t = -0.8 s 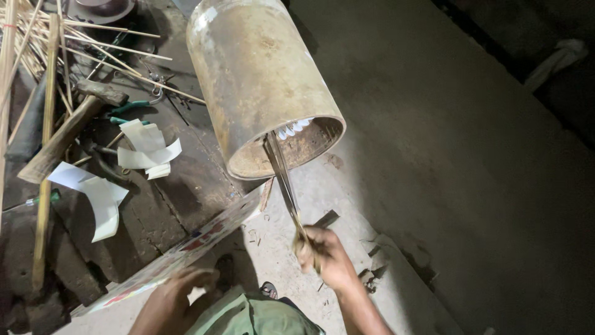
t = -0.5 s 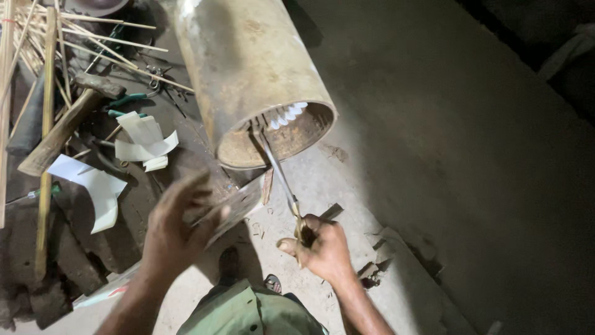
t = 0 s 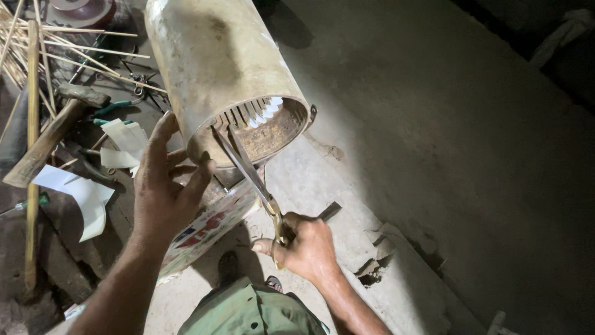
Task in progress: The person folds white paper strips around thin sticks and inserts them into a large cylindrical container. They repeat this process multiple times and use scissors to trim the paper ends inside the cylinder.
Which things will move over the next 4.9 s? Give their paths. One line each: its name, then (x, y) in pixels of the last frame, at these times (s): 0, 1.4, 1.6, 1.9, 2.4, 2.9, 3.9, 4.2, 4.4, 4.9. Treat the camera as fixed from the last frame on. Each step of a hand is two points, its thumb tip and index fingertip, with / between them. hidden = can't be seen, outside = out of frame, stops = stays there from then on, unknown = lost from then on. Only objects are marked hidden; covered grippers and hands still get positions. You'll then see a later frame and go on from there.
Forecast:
large brass-handled scissors: (267, 200) (274, 233) (293, 247) (284, 243) (304, 267) (302, 262) (189, 159) (180, 157) stops
white paper strip: (125, 158) (125, 158) (125, 158) (125, 158) (125, 158) (125, 158) (125, 158) (129, 158) (125, 159) (149, 196)
left hand: (207, 163)/(169, 117) (185, 159)/(160, 112) (205, 174)/(193, 169) (234, 157)/(222, 151) (223, 136)/(207, 137) (228, 193)/(221, 197) (107, 147)/(83, 135) (103, 143)/(90, 132) (97, 142)/(91, 140) (119, 181)/(118, 175)
right hand: (255, 251)/(288, 243) (270, 275)/(285, 267) (286, 282)/(296, 280) (278, 281)/(288, 278) (294, 298)/(298, 296) (295, 295)/(306, 296) (199, 183)/(209, 175) (199, 195)/(206, 189) (188, 199)/(195, 193) (141, 193)/(146, 177)

